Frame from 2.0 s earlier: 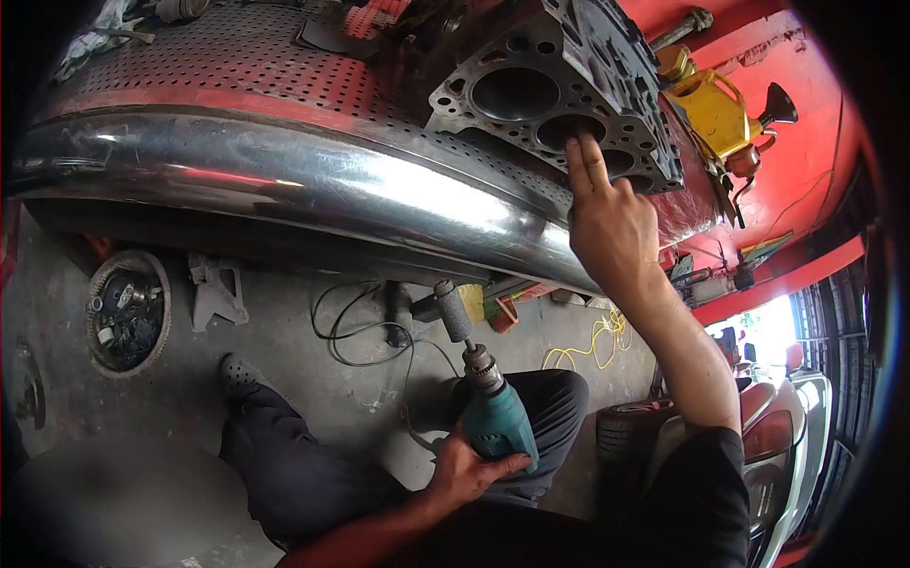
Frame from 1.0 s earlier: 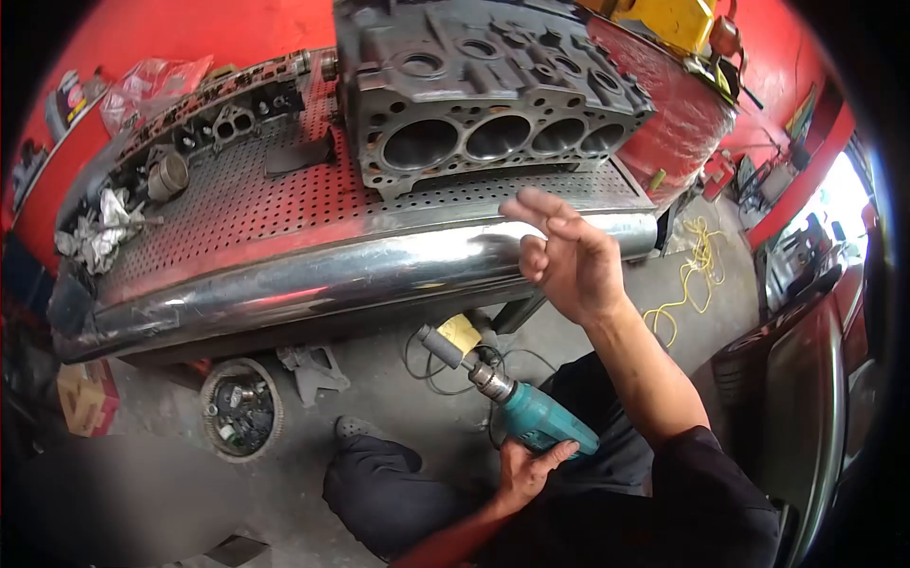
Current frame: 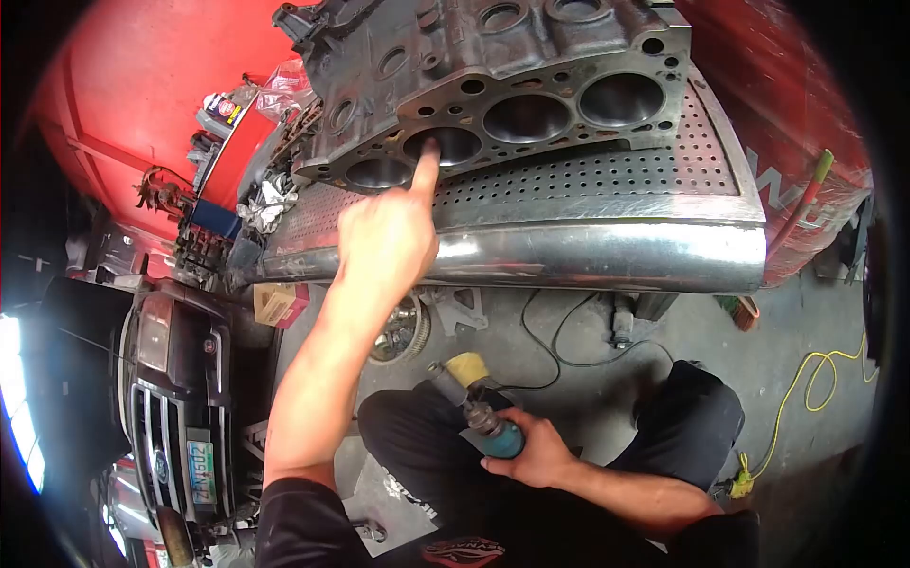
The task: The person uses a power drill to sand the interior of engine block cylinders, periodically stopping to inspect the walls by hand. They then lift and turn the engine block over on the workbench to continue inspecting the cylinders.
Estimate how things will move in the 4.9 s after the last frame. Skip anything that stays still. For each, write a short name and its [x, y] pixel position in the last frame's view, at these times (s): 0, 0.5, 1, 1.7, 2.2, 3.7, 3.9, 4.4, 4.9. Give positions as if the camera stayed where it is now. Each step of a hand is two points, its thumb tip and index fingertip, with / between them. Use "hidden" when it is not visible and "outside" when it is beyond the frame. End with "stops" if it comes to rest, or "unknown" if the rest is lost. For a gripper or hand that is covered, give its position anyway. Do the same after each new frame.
teal power drill with sanding attachment: [498, 436] [501, 429] [501, 428] [503, 423] [505, 423] [552, 401] [569, 391] [547, 366] [460, 331]
left hand: [414, 213]/[423, 151] [470, 214]/[459, 145] [481, 239]/[468, 161] [434, 214]/[434, 121] [418, 196]/[425, 110] [510, 215]/[477, 143] [494, 227]/[472, 142] [468, 244]/[473, 134] [472, 213]/[480, 129]
right hand: [485, 461]/[494, 419] [485, 456]/[498, 417] [488, 452]/[499, 415] [487, 449]/[504, 407] [488, 447]/[502, 405] [528, 414]/[541, 392] [521, 398]/[536, 377] [498, 369]/[513, 345] [438, 319]/[454, 289]

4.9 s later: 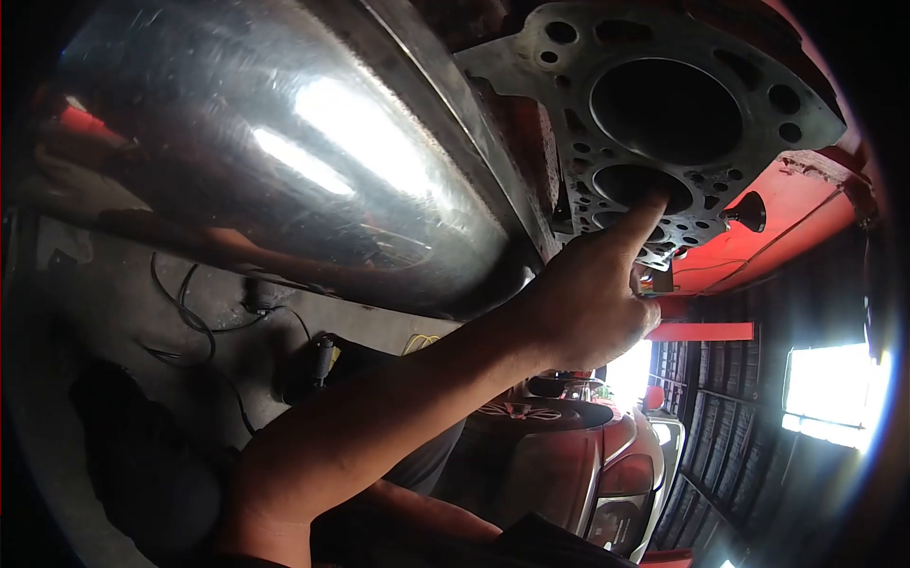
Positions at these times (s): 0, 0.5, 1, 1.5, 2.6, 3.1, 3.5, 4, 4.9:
teal power drill with sanding attachment: [316, 390] [317, 401] [318, 401] [358, 453] [546, 460] [579, 428] [592, 410] [591, 398] [594, 399]
left hand: [637, 311]/[631, 198] [621, 343]/[637, 219] [645, 338]/[655, 205] [547, 376]/[565, 303] [426, 550]/[469, 545] [472, 520]/[510, 508] [483, 505]/[525, 490] [472, 499]/[521, 476] [469, 496]/[526, 475]
right hand: [210, 349]/[226, 258] [221, 335]/[248, 238] [269, 419]/[278, 382] [336, 477]/[336, 435] [642, 448]/[597, 422] [662, 416]/[617, 391] [660, 407]/[621, 377] [656, 397]/[620, 383] [657, 404]/[625, 403]

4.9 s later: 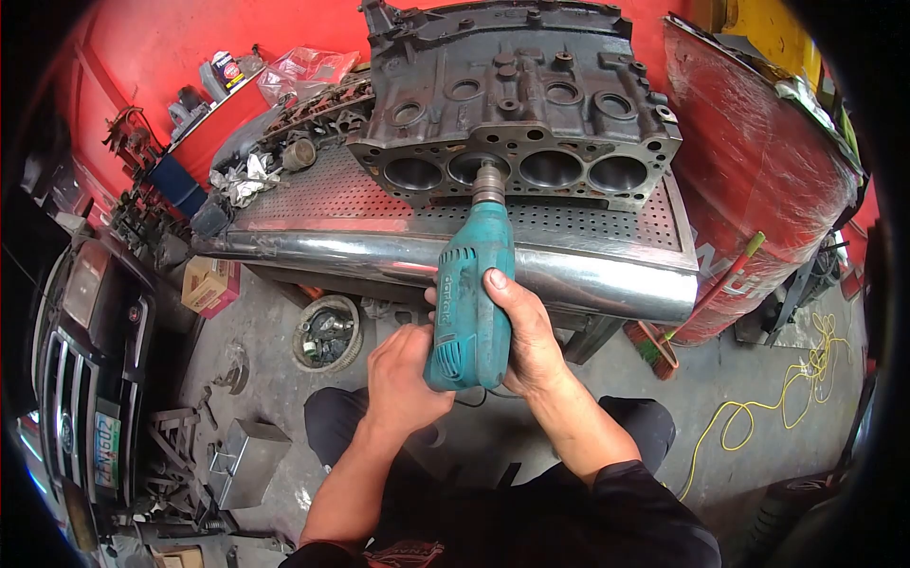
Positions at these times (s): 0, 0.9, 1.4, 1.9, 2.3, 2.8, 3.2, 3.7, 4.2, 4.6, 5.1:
teal power drill with sanding attachment: [476, 290] [477, 292] [475, 294] [477, 294] [478, 293] [472, 300] [476, 295] [477, 296] [473, 390] [666, 463] [674, 476]
left hand: [448, 374]/[438, 336] [447, 375]/[438, 336] [445, 376]/[436, 337] [446, 380]/[436, 337] [445, 378]/[437, 338] [445, 382]/[434, 342] [445, 379]/[436, 338] [446, 378]/[436, 340] [445, 441]/[433, 392] [486, 280]/[471, 214] [499, 213]/[495, 160]
right hand: [492, 271]/[453, 277] [491, 273]/[452, 276] [488, 274]/[449, 278] [493, 277]/[451, 278] [492, 276]/[450, 277] [483, 281]/[444, 285] [490, 277]/[449, 279] [492, 276]/[449, 278] [457, 413]/[444, 371] [690, 472]/[688, 417] [699, 480]/[689, 446]

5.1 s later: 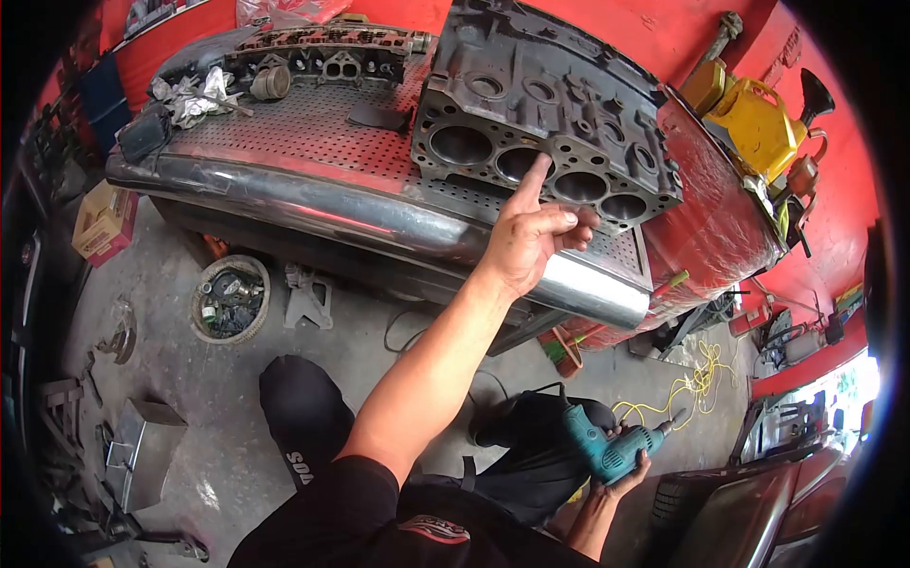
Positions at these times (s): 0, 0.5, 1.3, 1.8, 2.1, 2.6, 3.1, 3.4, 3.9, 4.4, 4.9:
teal power drill with sanding attachment: [623, 450] [621, 445] [611, 437] [606, 434] [611, 437] [613, 450] [616, 463] [612, 457] [622, 460] [619, 455] [616, 452]
left hand: [567, 217]/[539, 162] [567, 224]/[543, 163] [574, 236]/[545, 163] [537, 216]/[535, 164] [550, 217]/[545, 158] [561, 233]/[524, 179] [552, 214]/[542, 175] [529, 214]/[552, 162] [528, 211]/[538, 165] [546, 219]/[553, 172] [574, 216]/[554, 177]
right hand: [647, 451]/[631, 426] [642, 445]/[627, 423] [635, 427]/[622, 408] [632, 421]/[619, 405] [633, 422]/[620, 406] [631, 423]/[619, 408] [635, 422]/[626, 408] [631, 421]/[621, 407] [642, 431]/[631, 417] [640, 428]/[627, 414] [637, 429]/[632, 409]

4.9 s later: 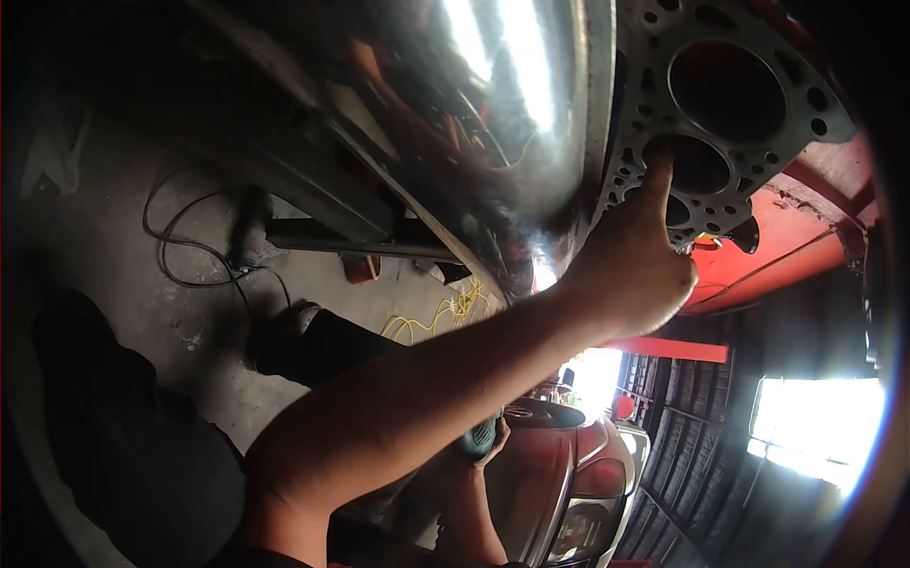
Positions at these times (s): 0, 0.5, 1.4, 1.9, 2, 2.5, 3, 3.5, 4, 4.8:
teal power drill with sanding attachment: [478, 437] [474, 429] [477, 438] [476, 427] [477, 426] [477, 427] [477, 425] [477, 425] [502, 449] [581, 450]
left hand: [668, 268]/[653, 178] [735, 318]/[690, 187] [640, 296]/[664, 183] [711, 303]/[702, 180] [708, 302]/[697, 177] [704, 313]/[692, 188] [676, 298]/[685, 179] [698, 298]/[683, 178] [542, 443]/[578, 365] [444, 531]/[499, 530]
right hand: [507, 421]/[491, 390] [507, 429]/[500, 394] [508, 420]/[501, 390] [504, 420]/[497, 387] [504, 419]/[496, 387] [508, 421]/[499, 387] [505, 420]/[498, 389] [506, 421]/[497, 389] [531, 457]/[508, 403] [648, 473]/[626, 418]

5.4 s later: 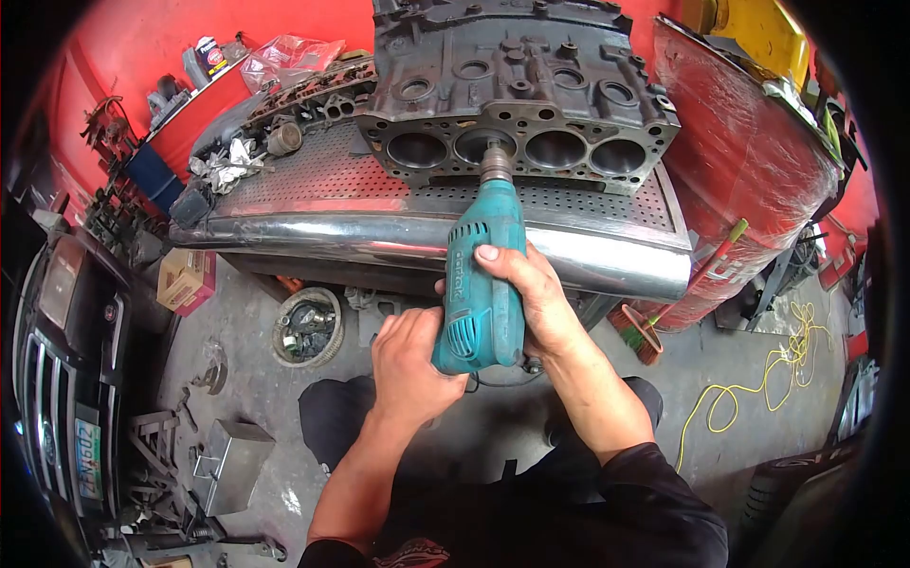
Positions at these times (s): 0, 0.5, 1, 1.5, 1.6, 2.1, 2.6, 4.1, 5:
teal power drill with sanding attachment: [486, 270] [486, 267] [491, 271] [486, 271] [496, 272] [485, 273] [490, 273] [576, 413] [671, 439]
left hand: [463, 350]/[447, 324] [458, 351]/[445, 322] [462, 359]/[449, 321] [464, 353]/[449, 325] [464, 359]/[452, 320] [463, 352]/[446, 323] [462, 353]/[449, 325] [504, 455]/[497, 379] [539, 197]/[509, 140]
right hand: [479, 243]/[467, 234] [484, 245]/[467, 230] [487, 246]/[467, 237] [485, 248]/[467, 237] [496, 243]/[478, 233] [481, 247]/[462, 242] [488, 248]/[471, 241] [577, 428]/[562, 373] [704, 427]/[690, 408]

